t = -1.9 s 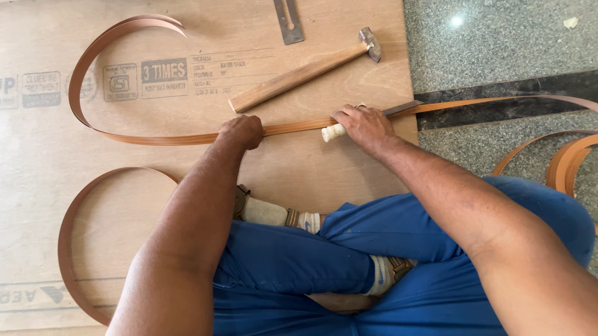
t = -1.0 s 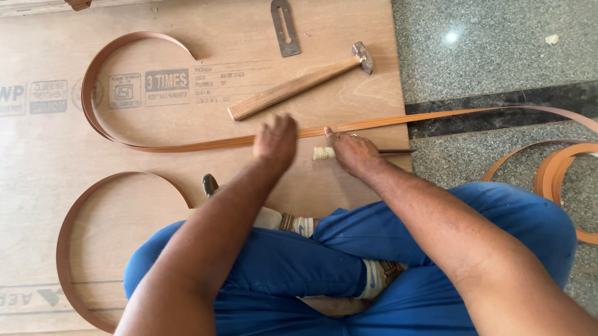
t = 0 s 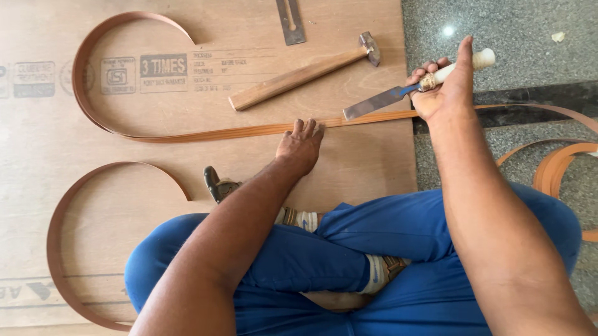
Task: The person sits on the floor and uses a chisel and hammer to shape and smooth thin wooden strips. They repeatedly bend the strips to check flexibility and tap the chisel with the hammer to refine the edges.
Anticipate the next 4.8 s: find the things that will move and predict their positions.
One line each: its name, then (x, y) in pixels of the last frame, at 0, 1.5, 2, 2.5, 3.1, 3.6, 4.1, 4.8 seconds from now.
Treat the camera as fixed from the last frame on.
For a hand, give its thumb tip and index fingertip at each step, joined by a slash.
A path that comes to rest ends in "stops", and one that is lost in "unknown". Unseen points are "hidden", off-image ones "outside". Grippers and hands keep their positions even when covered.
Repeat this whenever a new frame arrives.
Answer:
wooden-handled hammer: (306, 74) (306, 74) (306, 74) (306, 74) (306, 74) (306, 74) (310, 77) (313, 41)
white-handled chisel: (419, 86) (362, 92) stops
curled wood-grain strip: (93, 119) (75, 124) (78, 122) (80, 122) (91, 120) (120, 109) stops
curled wood-grain strip: (79, 63) (52, 77) (58, 77) (61, 77) (75, 74) (126, 54) stops
left hand: (314, 145)/(321, 124) (316, 145)/(323, 123) (315, 145)/(322, 123) (315, 146)/(323, 123) (315, 146)/(323, 123) (295, 106)/(294, 91) (284, 95)/(278, 87) (285, 79)/(271, 81)
right hand: (473, 37)/(444, 65) (357, 78)/(362, 80) (358, 76)/(361, 80) (353, 81)/(354, 82) (346, 89)/(350, 92) (342, 89)/(350, 94) stops

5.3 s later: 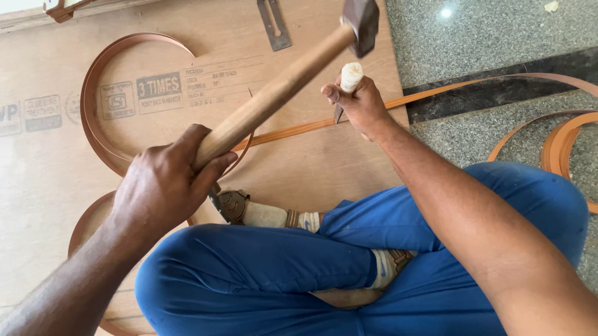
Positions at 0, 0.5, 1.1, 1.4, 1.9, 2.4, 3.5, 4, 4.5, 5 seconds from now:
wooden-handled hammer: (280, 91) (261, 53) (276, 75) (288, 76) (318, 102) (327, 103) stops
white-handled chisel: (345, 93) (346, 93) (340, 94) (346, 86) (398, 116) (368, 140) (366, 135) stops
orange strip roll with white tape: (576, 159) (576, 159) (576, 159) (576, 159) (576, 159) (576, 159) (576, 159) (576, 159) (576, 159) (533, 104)
long orange wood-grain strip: (431, 92) (431, 92) (431, 92) (431, 92) (431, 92) (431, 92) (536, 31) (498, 28) (461, 20) (482, 4)
curled wood-grain strip: (93, 149) (93, 149) (93, 149) (93, 149) (93, 149) (93, 149) (78, 83) (135, 117) (195, 71) (240, 42)
curled wood-grain strip: (89, 89) (89, 89) (89, 89) (89, 89) (89, 89) (89, 89) (75, 95) (103, 82) stops
left hand: (230, 156)/(208, 153) (228, 135)/(205, 123) (246, 128)/(232, 119) (277, 102)/(268, 83) (320, 140)/(308, 104) (258, 113)/(238, 91) (218, 82)/(204, 68) (323, 82)/(316, 100) (261, 45)/(270, 62) (269, 47)/(276, 63)
right hand: (324, 91)/(333, 96) (324, 90)/(335, 96) (319, 92)/(330, 99) (326, 79)/(335, 88) (373, 92)/(391, 74) (350, 120)/(367, 100) (451, 115)/(462, 119) (308, 120)/(313, 114) (522, 101)/(561, 116) (553, 177)/(551, 154)

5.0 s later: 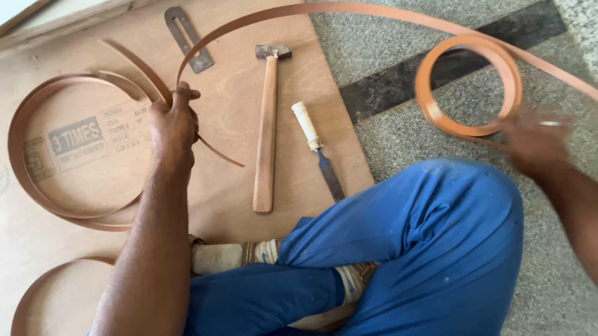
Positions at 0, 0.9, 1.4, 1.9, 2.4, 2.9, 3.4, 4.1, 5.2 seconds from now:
orange strip roll with white tape: (468, 86) (450, 106) (449, 100) (451, 100) (443, 111) stops
long orange wood-grain strip: (383, 11) (174, 45) (193, 37) (189, 40) (176, 62) (233, 22) (267, 8) (417, 1) (443, 18)
curled wood-grain strip: (23, 187) (8, 219) (18, 209) (28, 204) (27, 238) outside hidden hidden hidden
left hand: (185, 85)/(199, 99) (191, 87)/(204, 101) (197, 90)/(207, 104) (200, 92)/(209, 105) (212, 85)/(231, 103) (222, 75)/(238, 105) (229, 65)/(241, 59) (302, 93)/(303, 95) (272, 74)/(260, 43)
right hand: (502, 151)/(497, 129) (451, 146)/(455, 141) (415, 103)/(411, 78) (433, 89)/(433, 76) (339, 97)/(328, 70) (238, 103)/(225, 94) (280, 58)/(265, 72) (326, 40)/(310, 39) (307, 77)/(294, 59)

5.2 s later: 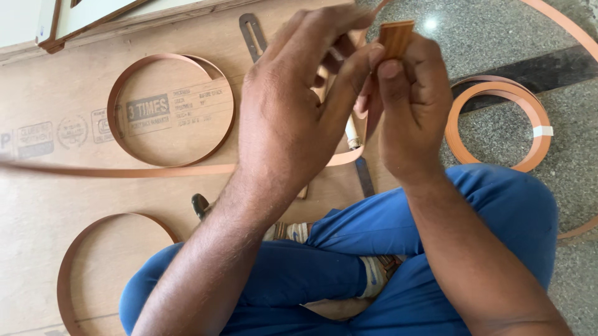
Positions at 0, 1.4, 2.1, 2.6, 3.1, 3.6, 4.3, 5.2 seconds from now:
long orange wood-grain strip: (556, 17) outside (500, 5) (433, 26) (390, 102) (386, 100) (370, 103) (369, 101)
curled wood-grain strip: (159, 172) (303, 63) (254, 116) (298, 142) (333, 117) (346, 107) (342, 106) (341, 105)
left hand: (370, 60)/(361, 34) (204, 6)/(214, 10) (78, 134)/(82, 135) (276, 129)/(268, 100) (278, 139)/(266, 141) (259, 134)/(246, 138) (258, 131)/(251, 133) (262, 132)/(249, 133)
right hand: (390, 69)/(377, 54) (377, 109)/(375, 108) (406, 103)/(412, 102) (332, 133)/(339, 130) (401, 104)/(411, 101) (445, 92)/(459, 97) (410, 91)/(430, 101) (416, 91)/(423, 101)

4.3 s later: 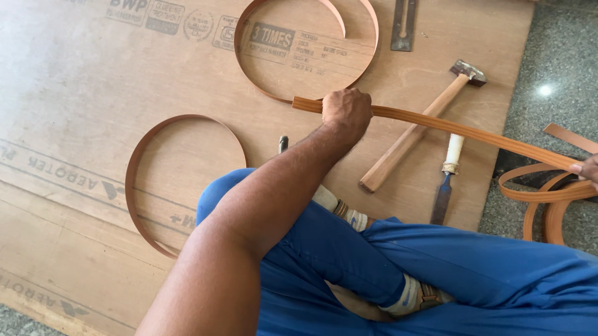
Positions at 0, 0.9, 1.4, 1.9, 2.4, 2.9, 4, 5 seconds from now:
long orange wood-grain strip: (495, 140) (498, 138) (499, 124) (507, 104) (504, 105) (502, 101) (488, 114) (594, 168)
curled wood-grain strip: (462, 130) (465, 129) (466, 118) (450, 84) (446, 84) (448, 80) (413, 78) (381, 54)
left hand: (369, 114)/(359, 113) (376, 117)/(360, 112) (374, 107)/(359, 98) (302, 27)/(303, 38) (304, 22)/(306, 33) (310, 21)/(306, 30) (295, 3)/(300, 11) (342, 23)/(354, 30)
right hand: (539, 149)/(555, 169) (550, 152)/(550, 165) (572, 164)/(573, 178) (578, 159)/(578, 174) (566, 138)/(567, 153) (564, 135)/(563, 155) (510, 135)/(525, 146) (418, 78)/(418, 99)

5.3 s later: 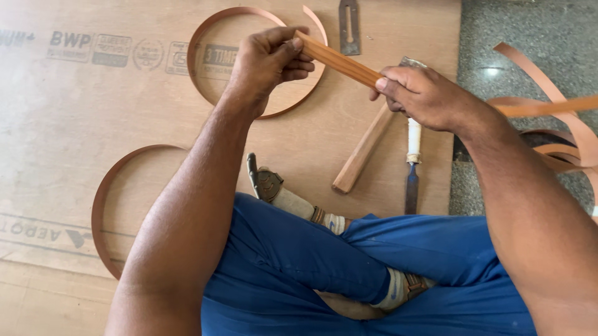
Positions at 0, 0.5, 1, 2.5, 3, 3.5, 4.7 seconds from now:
long orange wood-grain strip: (533, 110) (548, 102) (551, 113) (497, 89) (506, 119) (495, 121) (489, 110)
curled wood-grain strip: (342, 64) (341, 73) (371, 97) (359, 89) (380, 118) (374, 114) (372, 106)
left hand: (297, 38)/(303, 32) (297, 48)/(305, 52) (371, 100)/(368, 95) (276, 65)/(274, 74) (377, 116)/(376, 107) (353, 107)/(352, 113) (334, 88)/(336, 98)
right hand: (377, 81)/(375, 101) (378, 89)/(373, 99) (372, 104)/(375, 108) (441, 111)/(442, 123) (389, 123)/(398, 132) (391, 123)/(391, 128) (405, 119)/(409, 129)

